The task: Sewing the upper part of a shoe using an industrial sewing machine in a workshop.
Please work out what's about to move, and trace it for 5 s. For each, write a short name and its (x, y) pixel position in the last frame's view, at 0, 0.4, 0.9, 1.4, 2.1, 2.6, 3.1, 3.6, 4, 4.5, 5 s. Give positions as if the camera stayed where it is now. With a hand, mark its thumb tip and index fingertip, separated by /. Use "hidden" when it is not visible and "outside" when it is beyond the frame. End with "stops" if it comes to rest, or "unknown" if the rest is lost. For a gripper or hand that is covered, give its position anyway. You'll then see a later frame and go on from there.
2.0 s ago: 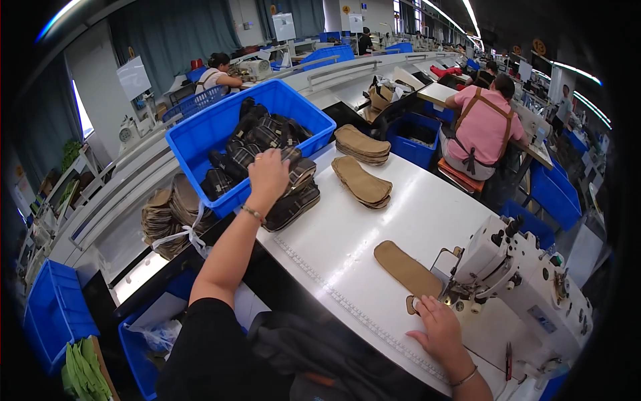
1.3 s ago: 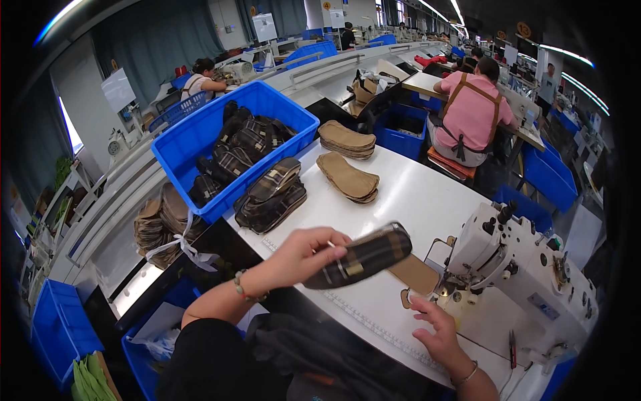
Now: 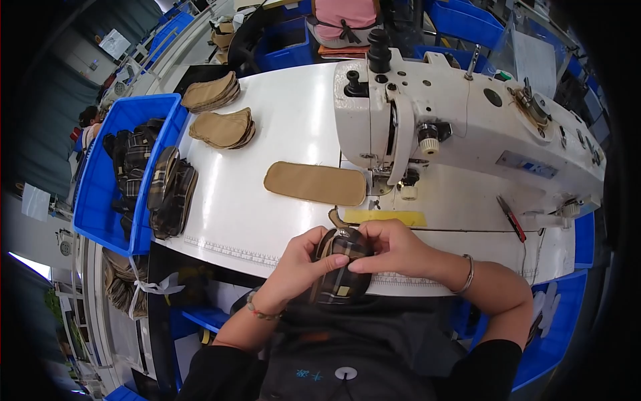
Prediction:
dark plaid shoe upper: (340, 267) (343, 281) (344, 290) (343, 285) (318, 197) (315, 214) (316, 212) (315, 216) stops
left hand: (351, 265)/(345, 253) (354, 287)/(351, 282) (356, 303)/(356, 297) (327, 266)/(335, 272) (361, 181)/(364, 178) (364, 197)/(363, 196) (362, 191)/(362, 191) (363, 197)/(365, 193) stops
right hand: (352, 265)/(348, 253) (356, 280)/(359, 279) (363, 293)/(370, 291) (349, 288)/(357, 288) (353, 252)/(350, 217) (363, 245)/(359, 236) (374, 223)/(374, 219) (376, 235)/(371, 227) (377, 236)/(372, 228) (377, 239)/(371, 231) (381, 244)/(371, 228)

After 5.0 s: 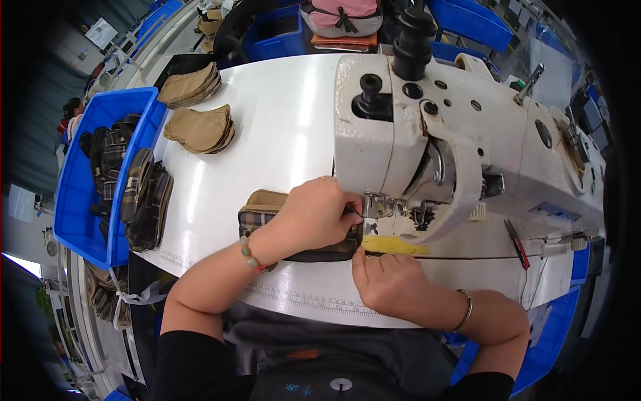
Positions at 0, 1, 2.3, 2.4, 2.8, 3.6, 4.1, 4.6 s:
dark plaid shoe upper: (302, 241) (315, 211) (285, 195) (285, 195) (282, 189) (278, 192) (308, 234) (308, 234)
tan oval fabric piece: (280, 203) (288, 183) (294, 171) (294, 170) (293, 168) (280, 174) (266, 209) (265, 209)
left hand: (352, 217)/(353, 209) (353, 178)/(366, 162) (350, 210)/(358, 203) (350, 209)/(358, 202) (350, 215)/(358, 203) (357, 207)/(364, 198) (363, 200)/(368, 188) (362, 208)/(368, 192)
right hand: (375, 268)/(365, 251) (379, 239)/(369, 221) (377, 241)/(368, 224) (377, 242)/(367, 224) (379, 243)/(366, 222) (383, 230)/(369, 212) (383, 224)/(380, 219) (380, 220)/(378, 213)

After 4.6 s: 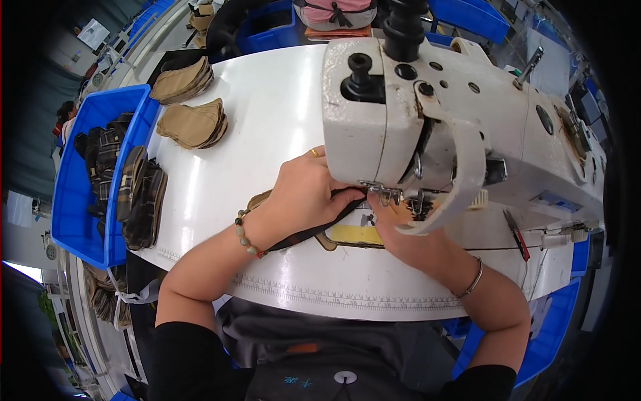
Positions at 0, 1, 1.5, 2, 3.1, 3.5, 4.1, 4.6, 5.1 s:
dark plaid shoe upper: (306, 227) (308, 225) (307, 230) (317, 247) (314, 246) (332, 251) (334, 246) (346, 229) (350, 222)
tan oval fabric piece: (260, 200) (259, 200) (270, 229) (281, 260) hidden hidden hidden hidden hidden
left hand: (360, 199)/(366, 183) (355, 190)/(355, 169) (356, 189)/(359, 172) (356, 194)/(355, 175) (349, 184)/(344, 176) (335, 225)/(360, 211) (338, 219)/(358, 200) (315, 278)/(348, 237) (333, 267)/(353, 243)
right hand: (378, 212)/(376, 204) (378, 225)/(365, 206) (382, 220)/(367, 203) (377, 221)/(373, 213) (349, 273)/(356, 259) (347, 266)/(364, 253) (359, 257)/(372, 254) (358, 273)/(369, 266) (357, 289)/(369, 296)

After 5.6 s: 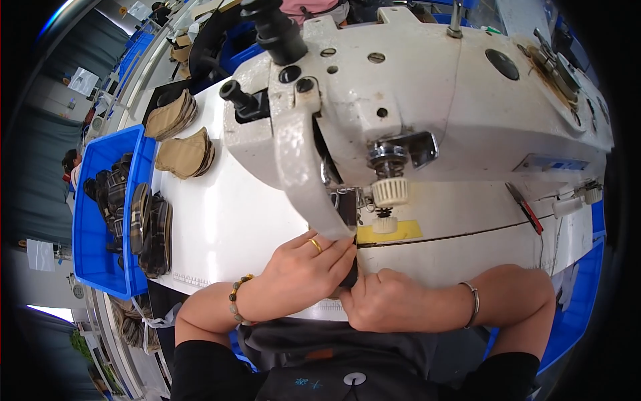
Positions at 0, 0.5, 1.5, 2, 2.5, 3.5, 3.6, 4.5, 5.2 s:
dark plaid shoe upper: (346, 223) (335, 231) (343, 210) (345, 209) (320, 210) (344, 216) (333, 208) (339, 209) (345, 204)
left hand: (332, 274)/(350, 245) (336, 271)/(354, 245) (333, 254)/(350, 235) (329, 261)/(348, 242) (331, 262)/(352, 241) (328, 233)/(338, 214) (307, 214)/(306, 190) (321, 214)/(321, 207) (330, 213)/(333, 207)
right hand: (353, 292)/(374, 297) (361, 290)/(375, 298) (368, 279)/(368, 269) (369, 285)/(358, 265) (369, 284)/(360, 265) (367, 254)/(363, 242) (371, 245)/(369, 239) (367, 218)/(362, 216) (368, 212)/(371, 211)

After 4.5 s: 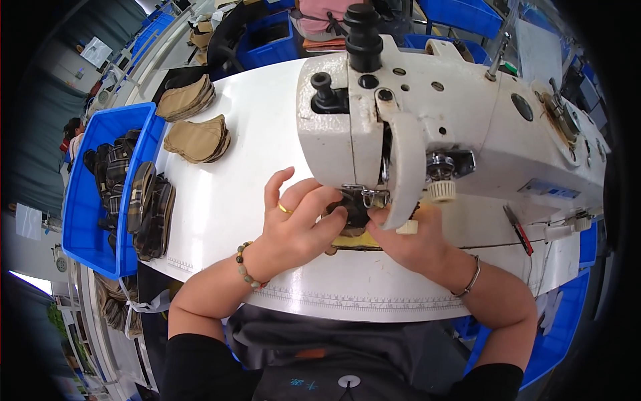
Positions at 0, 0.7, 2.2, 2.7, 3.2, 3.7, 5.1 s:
left hand: (334, 213)/(336, 206) (341, 214)/(346, 209) (347, 234)/(351, 219) (349, 234)/(356, 222) (343, 223)/(351, 210) (357, 210)/(362, 176) (353, 213)/(362, 196)
right hand: (375, 223)/(371, 221) (375, 218)/(378, 217) (375, 257)/(367, 237) (374, 261)/(366, 240) (376, 247)/(366, 227) (379, 240)/(366, 222) (388, 244)/(374, 221)

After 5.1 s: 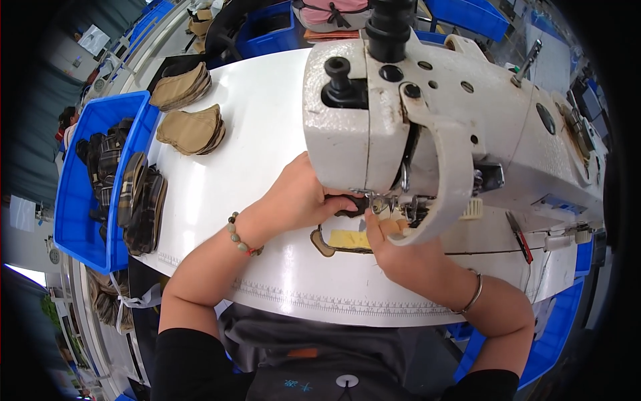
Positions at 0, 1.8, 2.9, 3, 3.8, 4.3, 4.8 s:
dark plaid shoe upper: (347, 206) (322, 181) (300, 185) (299, 185) (295, 188) (313, 203) (309, 196)
left hand: (352, 212)/(363, 195) (350, 199)/(359, 176) (357, 194)/(363, 170) (356, 194)/(362, 170) (351, 204)/(356, 175) (331, 222)/(341, 192) (317, 180)/(336, 169)
right hand: (386, 244)/(373, 220) (366, 223)/(378, 225) (370, 249)/(358, 231) (370, 250)/(357, 232) (366, 249)/(361, 233) (366, 236)/(356, 222) (368, 236)/(354, 221)

